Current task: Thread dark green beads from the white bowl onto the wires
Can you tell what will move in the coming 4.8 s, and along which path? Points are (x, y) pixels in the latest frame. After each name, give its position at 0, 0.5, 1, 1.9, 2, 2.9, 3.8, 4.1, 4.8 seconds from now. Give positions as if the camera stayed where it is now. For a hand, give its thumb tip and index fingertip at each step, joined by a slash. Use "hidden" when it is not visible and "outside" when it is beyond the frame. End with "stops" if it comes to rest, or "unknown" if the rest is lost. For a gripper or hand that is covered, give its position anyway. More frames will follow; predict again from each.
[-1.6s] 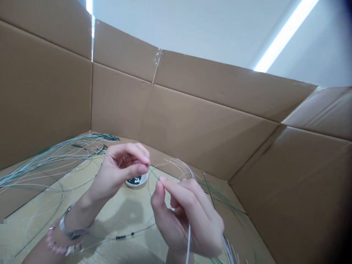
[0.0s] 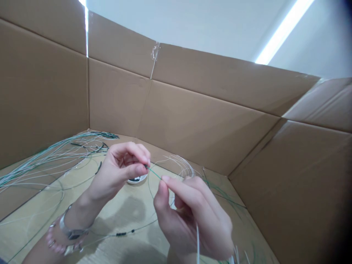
green and white beaded wire pair: (141, 228) (142, 227) (142, 227) (141, 229) (141, 229) (141, 224) (136, 222) (136, 223) (141, 233)
dark green bead: (147, 166) (147, 167) (148, 167) (152, 162) (153, 162) (143, 151) (145, 157) (146, 157) (157, 163)
left hand: (150, 167)/(145, 162) (149, 167)/(144, 163) (151, 169)/(145, 165) (154, 163)/(149, 160) (155, 160)/(151, 159) (145, 154)/(140, 150) (149, 159)/(140, 155) (150, 160)/(146, 155) (155, 164)/(157, 163)
right hand: (166, 176)/(162, 179) (165, 175)/(161, 178) (166, 176)/(162, 180) (170, 172)/(155, 161) (185, 167)/(163, 152) (182, 155)/(179, 171) (206, 174)/(192, 186) (201, 169)/(188, 180) (158, 167)/(157, 166)

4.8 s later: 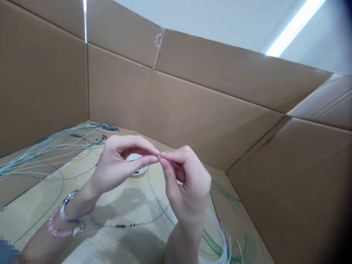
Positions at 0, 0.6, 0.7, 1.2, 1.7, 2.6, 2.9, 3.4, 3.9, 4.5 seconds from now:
green and white beaded wire pair: (142, 224) (143, 223) (143, 223) (142, 222) (143, 222) (143, 223) (143, 221) (142, 222) (143, 225) (138, 210)
dark green bead: (159, 156) (153, 156) (153, 156) (154, 157) (154, 159) (153, 161) (154, 160) (154, 159) (157, 158) (151, 171)
left hand: (158, 157)/(159, 156) (157, 160)/(154, 154) (157, 159)/(155, 153) (155, 157)/(155, 153) (157, 161)/(155, 156) (157, 163)/(153, 158) (157, 161)/(156, 157) (154, 160)/(156, 159) (156, 156)/(159, 154) (116, 114)/(112, 117)
right hand: (160, 160)/(159, 159) (164, 162)/(163, 164) (164, 162)/(164, 164) (162, 163)/(162, 165) (166, 163)/(163, 166) (168, 164)/(163, 169) (166, 164)/(162, 167) (163, 163)/(161, 166) (160, 160)/(159, 154) (154, 170)/(153, 173)

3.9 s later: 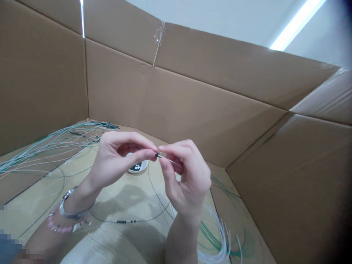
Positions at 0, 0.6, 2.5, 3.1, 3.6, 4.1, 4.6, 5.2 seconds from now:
green and white beaded wire pair: (142, 221) (138, 206) (147, 195) (138, 181) (147, 193) (144, 190) (134, 181) (135, 181)
dark green bead: (157, 155) (151, 168) (158, 182) stops
left hand: (156, 152)/(159, 151) (115, 109)/(111, 113) (126, 216)/(121, 208) (98, 189)/(95, 199) (122, 200)/(114, 210) (123, 192)/(114, 203) (116, 189)/(115, 192) (113, 178)/(111, 179)
right hand: (160, 156)/(159, 151) (154, 166)/(153, 170) (220, 137)/(210, 145) (230, 148)/(225, 157) (226, 144)/(222, 154) (237, 147)/(234, 158) (231, 141)/(225, 154) (238, 153)/(233, 166)

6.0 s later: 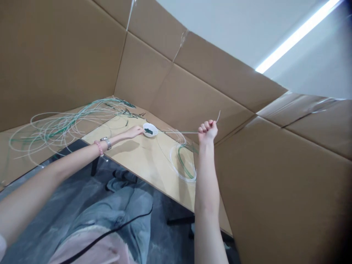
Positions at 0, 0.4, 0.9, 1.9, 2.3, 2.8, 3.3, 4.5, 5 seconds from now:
green and white beaded wire pair: (160, 132) (161, 132) (158, 139) (170, 138) (170, 136) (177, 125) stops
dark green bead: hidden hidden hidden hidden (168, 107) (181, 107) stops
left hand: (147, 133)/(145, 133) (145, 135)/(141, 137) (140, 130)/(138, 129) unknown
right hand: (213, 116)/(209, 115) (207, 112)/(202, 110) (178, 104)/(176, 111) (185, 108)/(181, 110) (184, 107)/(181, 110) (185, 110)/(184, 105) (186, 110)/(185, 105) (185, 110)/(185, 106) (183, 111)/(183, 105)

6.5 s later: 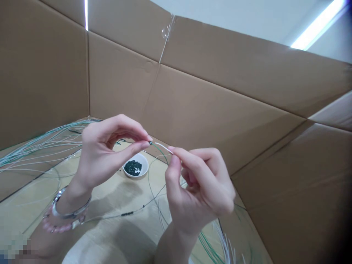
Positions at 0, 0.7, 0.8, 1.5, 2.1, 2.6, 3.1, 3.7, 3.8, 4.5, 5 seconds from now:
green and white beaded wire pair: (138, 210) (139, 210) (139, 211) (139, 214) (139, 212) (136, 193) (137, 214) (135, 224) (135, 224) (139, 229) (135, 220)
dark green bead: (151, 142) (154, 145) (154, 145) (156, 148) (154, 147) (152, 171) (153, 202) stops
dark green bead: hidden hidden hidden hidden hidden hidden hidden hidden hidden (118, 144) (149, 145)
left hand: (150, 143)/(151, 135) (153, 145)/(154, 138) (153, 146)/(155, 138) (151, 149)/(156, 146) (152, 147)/(154, 141) (103, 102)/(96, 93) (146, 140)/(146, 133) unknown
right hand: (176, 153)/(169, 150) (175, 153)/(171, 151) (176, 153)/(170, 152) (173, 155)/(168, 153) (157, 152)/(156, 146) (158, 173)/(155, 175) (143, 139)/(142, 142) (154, 140)/(156, 144) (153, 140)/(155, 145) (167, 138)/(168, 141) (177, 134)/(174, 137)

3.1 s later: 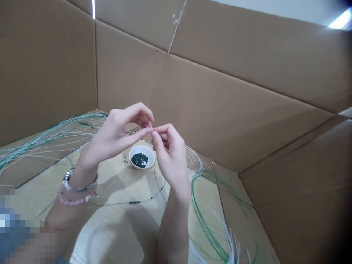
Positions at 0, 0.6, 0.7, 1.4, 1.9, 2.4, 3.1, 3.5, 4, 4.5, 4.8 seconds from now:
green and white beaded wire pair: (145, 201) (143, 210) (144, 210) (147, 215) (144, 207) (141, 196) (143, 211) stops
dark green bead: hidden hidden hidden (126, 136) (160, 133) (161, 122) (162, 143) (164, 143) (164, 144) (164, 144) (165, 141)
right hand: (152, 130)/(150, 133) (164, 131)/(165, 135) (163, 131)/(164, 136) (177, 129)/(178, 133) (187, 125)/(184, 128) (180, 124)/(181, 126) (177, 146)/(184, 147) (176, 148)/(181, 148) (177, 148)/(183, 149) (179, 146)/(181, 148) (176, 146)/(177, 148)

